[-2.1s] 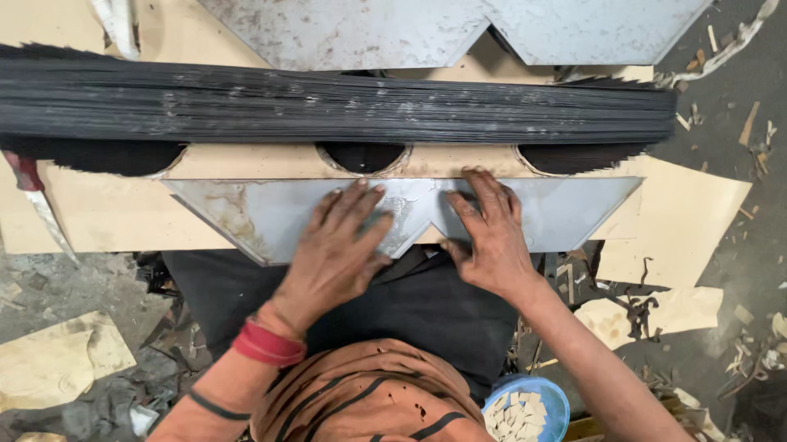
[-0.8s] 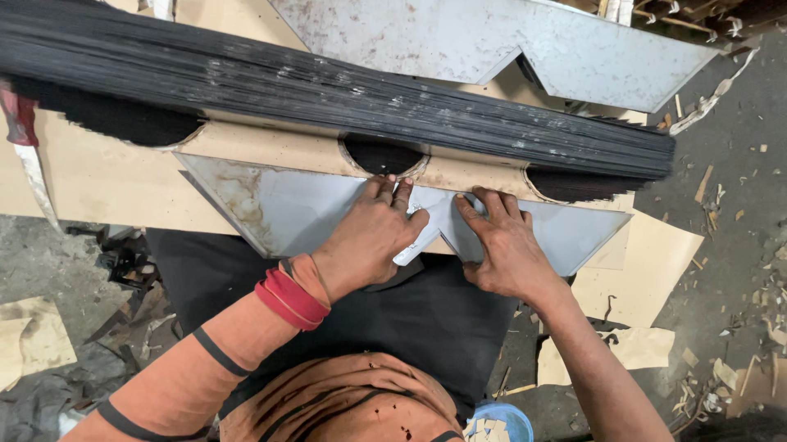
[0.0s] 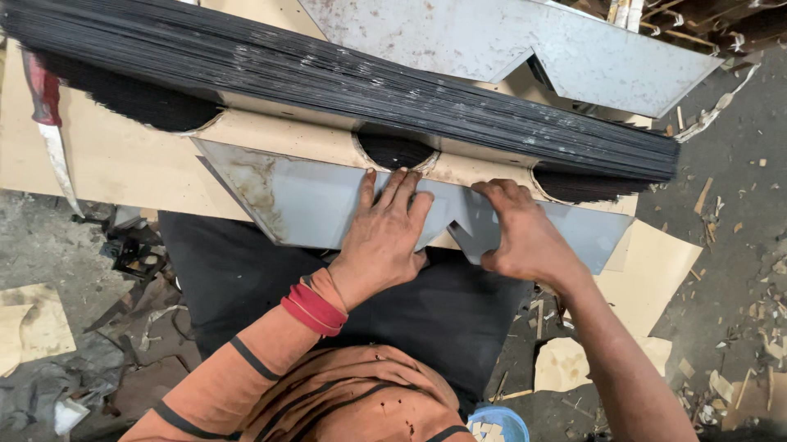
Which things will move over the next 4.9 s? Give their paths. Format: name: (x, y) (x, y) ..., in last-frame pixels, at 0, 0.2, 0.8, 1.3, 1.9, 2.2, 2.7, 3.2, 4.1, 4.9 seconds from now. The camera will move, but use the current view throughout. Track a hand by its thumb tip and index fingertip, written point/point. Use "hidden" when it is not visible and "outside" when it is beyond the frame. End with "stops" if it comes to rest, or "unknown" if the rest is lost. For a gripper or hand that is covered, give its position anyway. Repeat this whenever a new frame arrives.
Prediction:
notched grey steel sheet: (440, 205) (443, 203) (442, 206) (440, 209) (444, 202) (463, 216) (420, 206) (353, 141) (303, 141) (402, 152)
left hand: (420, 253)/(425, 196) (422, 250)/(428, 196) (416, 259)/(427, 204) (417, 255)/(426, 204) (424, 253)/(424, 201) (430, 251)/(450, 222) (236, 224)/(240, 209) outside outside (51, 87)/(66, 94)
right hand: (482, 262)/(474, 185) (486, 259)/(479, 182) (471, 258)/(472, 191) (469, 257)/(472, 190) (481, 251)/(472, 186) (495, 262)/(513, 223) (502, 229)/(508, 216) (401, 159)/(409, 164) (358, 178)/(371, 180) (469, 156)/(463, 149)

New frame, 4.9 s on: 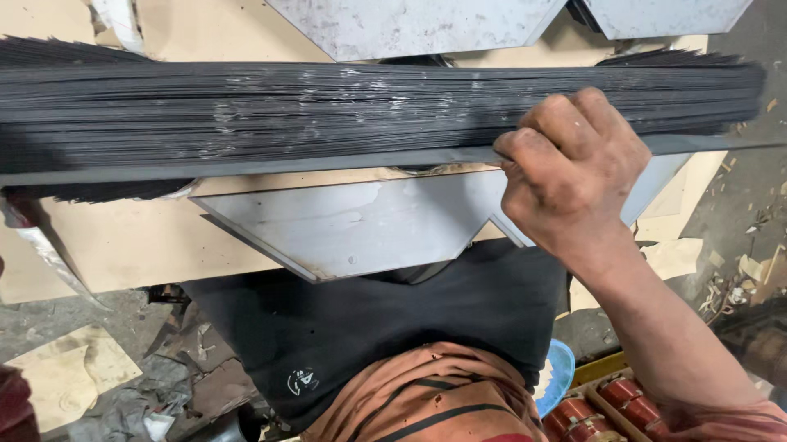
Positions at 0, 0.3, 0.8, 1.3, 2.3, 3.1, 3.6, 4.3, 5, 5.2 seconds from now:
notched grey steel sheet: (430, 157) (427, 165) (429, 177) (422, 154) hidden hidden hidden hidden hidden hidden
right hand: (515, 151)/(510, 150) (507, 153)/(495, 146) (508, 170)/(496, 153) (483, 157)/(497, 126) (523, 161)/(500, 135) (500, 143)/(526, 79) (545, 80)/(555, 58) (556, 76)/(558, 55) (548, 193)/(562, 172) (499, 242)/(511, 189)

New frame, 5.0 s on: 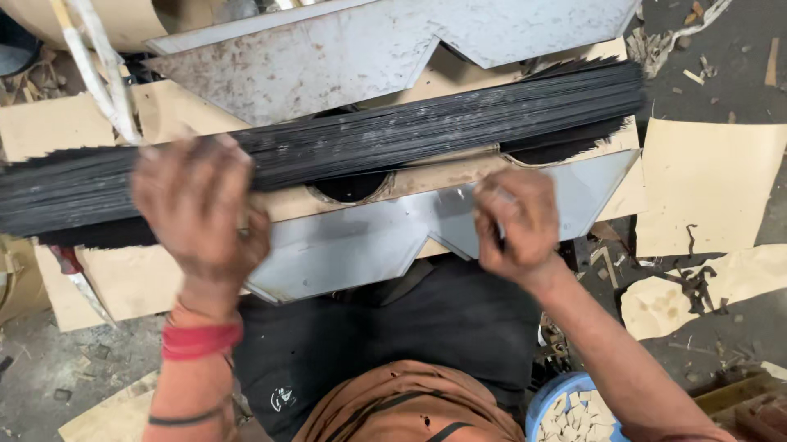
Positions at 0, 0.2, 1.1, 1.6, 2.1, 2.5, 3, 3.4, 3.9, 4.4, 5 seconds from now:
notched grey steel sheet: (421, 216) (421, 216) (414, 218) (418, 251) (427, 224) (397, 198) (394, 169) (366, 172) (361, 182) (368, 184) (359, 184)
left hand: (258, 187)/(258, 164) (405, 274)/(406, 227) (391, 285)/(394, 230) (372, 291)/(390, 269) (281, 239)/(284, 216) (276, 231)/(276, 213) (311, 185)/(302, 188) (301, 182)/(307, 186) (285, 191)/(299, 187) (276, 192)/(298, 186) (278, 188)/(289, 177)
right hand: (474, 206)/(472, 185) (462, 259)/(457, 208) (443, 252)/(434, 194) (457, 269)/(453, 244) (587, 224)/(583, 212) (667, 102)/(686, 101) (664, 120)/(678, 116) (583, 133)/(581, 67) (541, 139)/(534, 146) (551, 145)/(541, 148) (590, 144)/(578, 137)

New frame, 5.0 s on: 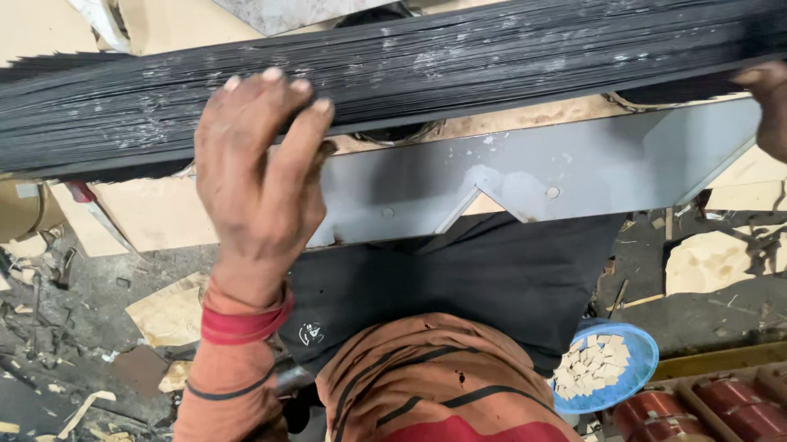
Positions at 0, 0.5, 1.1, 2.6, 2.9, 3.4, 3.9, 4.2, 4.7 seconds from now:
notched grey steel sheet: (400, 118) (418, 127) (422, 129) hidden hidden hidden hidden hidden hidden
left hand: (296, 127)/(309, 114) (143, 170)/(159, 164) (147, 183)/(167, 186) (385, 220)/(377, 183) (444, 234)/(453, 160) (447, 226)/(461, 154) (456, 172)/(476, 122) (462, 175)/(482, 122) (439, 215)/(453, 154)
right hand: (723, 73)/(707, 60) (691, 117)/(726, 97) (636, 101)/(688, 104) (541, 174)/(547, 124) (521, 218)/(512, 151) (540, 210)/(517, 145) (501, 132)/(471, 62) (493, 133)/(471, 59) (532, 206)/(513, 136)

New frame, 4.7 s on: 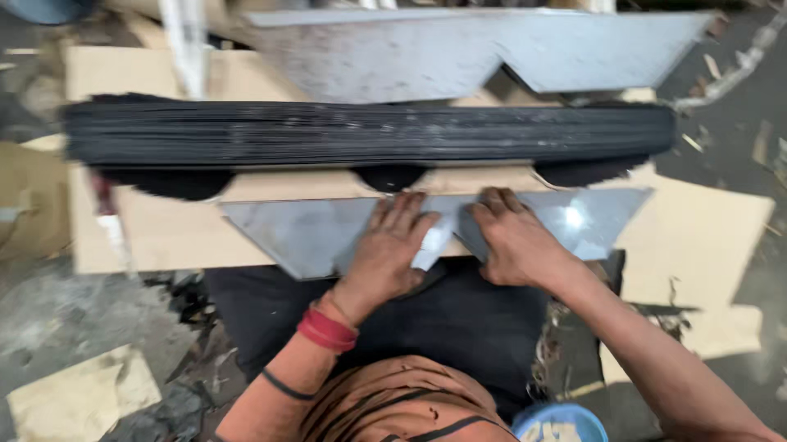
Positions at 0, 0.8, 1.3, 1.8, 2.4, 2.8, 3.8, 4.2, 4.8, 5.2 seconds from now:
notched grey steel sheet: (448, 215) (431, 228) (317, 185) (312, 188) (340, 161) (349, 165) hidden hidden hidden hidden
left hand: (418, 267)/(433, 214) (309, 244)/(319, 217) (34, 160)/(23, 150) (6, 188)/(6, 168) (124, 177)/(116, 136) (139, 176)/(134, 135) (249, 188)/(283, 139) (253, 181)/(290, 133) (243, 102)/(214, 42) (313, 105)/(290, 58)
right hand: (492, 264)/(476, 208) (532, 240)/(531, 229) (414, 176)/(414, 176) (407, 188)/(401, 173) (457, 163)/(446, 169) (456, 171)/(448, 175) (464, 175)/(442, 152) (469, 178)/(454, 151) (442, 160)/(450, 118) (446, 157)/(456, 113)

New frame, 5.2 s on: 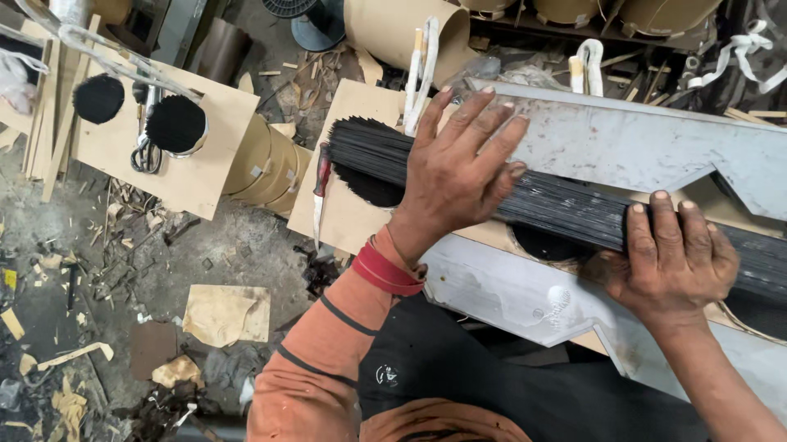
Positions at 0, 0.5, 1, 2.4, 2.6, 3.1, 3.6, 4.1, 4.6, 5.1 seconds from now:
notched grey steel sheet: (590, 307) (590, 307) (590, 307) (593, 307) (599, 314) (580, 403) (560, 313) (599, 284) (632, 267) (650, 279)
left hand: (502, 162)/(499, 123) (468, 157)/(465, 154) (536, 345)/(564, 300) (525, 364)/(577, 321) (544, 371)/(590, 310) (538, 409)/(569, 397) (408, 275)/(421, 262) (409, 251)/(415, 241) (460, 238)/(473, 231) (460, 243)/(477, 236)
right hand: (609, 243)/(638, 205) (659, 219)/(706, 190) (608, 364)/(636, 302) (591, 385)/(632, 309) (594, 369)/(632, 299) outside/(668, 427) outside outside outside outside

